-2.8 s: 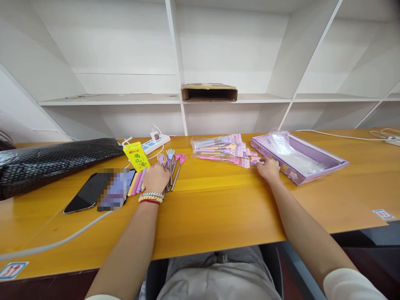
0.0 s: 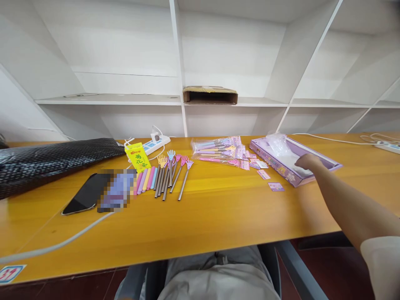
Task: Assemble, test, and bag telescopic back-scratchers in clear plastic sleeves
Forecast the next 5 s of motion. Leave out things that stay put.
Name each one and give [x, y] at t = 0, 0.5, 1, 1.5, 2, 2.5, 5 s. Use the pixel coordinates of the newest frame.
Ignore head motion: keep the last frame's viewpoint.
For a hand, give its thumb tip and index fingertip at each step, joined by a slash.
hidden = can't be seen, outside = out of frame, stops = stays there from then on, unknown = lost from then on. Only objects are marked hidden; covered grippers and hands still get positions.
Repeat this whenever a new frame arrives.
telescopic back-scratcher with purple claw: [184, 181] [184, 181] [183, 182] [182, 182] [183, 178] [186, 172] [220, 187]
clear plastic sleeve: hidden [289, 154] [291, 143] [225, 173] [218, 174] [219, 171] [220, 170]

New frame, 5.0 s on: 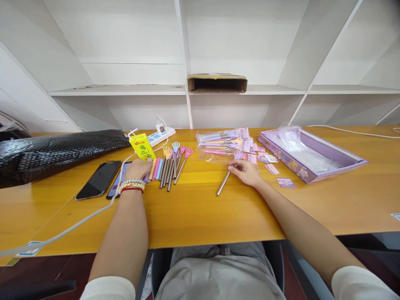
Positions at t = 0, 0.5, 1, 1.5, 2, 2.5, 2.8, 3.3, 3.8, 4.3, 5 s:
telescopic back-scratcher with purple claw: [225, 180] [229, 168] [228, 162] [227, 162] [226, 168] [225, 167] [224, 169] [224, 175] stops
purple handle grip: hidden [203, 162] [208, 169] [207, 170] [204, 172] [203, 172] [201, 170] [201, 176] [202, 176] [208, 180] [209, 178]
right hand: [230, 168]/[229, 167] [236, 159]/[234, 156] [241, 154]/[241, 152] [236, 160]/[237, 156] [235, 166]/[236, 166] [234, 166]/[236, 165] [234, 171]/[235, 176] [234, 175]/[238, 181] [233, 176]/[239, 183] [231, 177]/[233, 181] [231, 176]/[234, 179]

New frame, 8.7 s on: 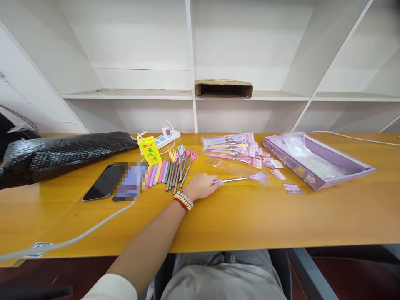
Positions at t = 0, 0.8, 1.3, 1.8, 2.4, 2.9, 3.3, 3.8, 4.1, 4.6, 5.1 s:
telescopic back-scratcher with purple claw: [239, 179] [232, 177] [231, 171] [229, 166] [231, 170] [231, 171] [230, 173] [229, 173] [228, 173] [228, 175] [230, 177]
purple handle grip: [216, 182] [214, 180] [210, 175] [207, 166] [211, 173] [210, 174] [209, 175] [208, 174] [208, 175] [209, 178] [212, 180]
left hand: [223, 183]/[215, 187] [221, 180]/[213, 184] [216, 175]/[211, 178] [212, 168]/[201, 168] [215, 175]/[207, 178] [215, 176]/[205, 181] [214, 176]/[203, 182] [214, 177]/[202, 182] [214, 177]/[202, 182] [216, 179]/[201, 185] [218, 186]/[204, 189]

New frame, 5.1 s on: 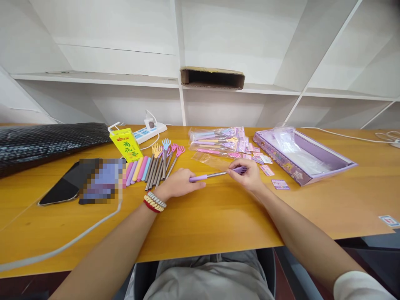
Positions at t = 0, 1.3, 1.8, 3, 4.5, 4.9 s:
left hand: [204, 184]/[189, 188] [196, 172]/[184, 178] [200, 173]/[186, 186] [204, 174]/[190, 185] [206, 178]/[205, 176] [206, 175]/[207, 175]
right hand: [228, 172]/[230, 170] [224, 173]/[227, 173] [220, 176]/[224, 177] [217, 179]/[221, 180] [228, 176]/[223, 173] [227, 176]/[224, 174]

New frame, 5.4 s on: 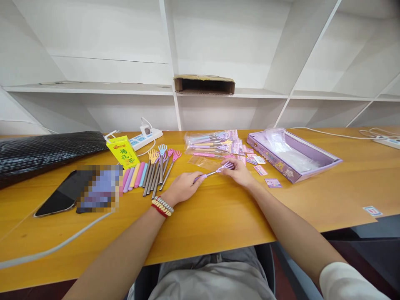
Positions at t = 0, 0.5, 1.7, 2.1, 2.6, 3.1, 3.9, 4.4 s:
right hand: [221, 170]/[222, 166] [223, 167]/[223, 171] [228, 174]/[218, 172] [228, 173]/[218, 172] [227, 173]/[218, 172] [226, 176]/[218, 174] stops

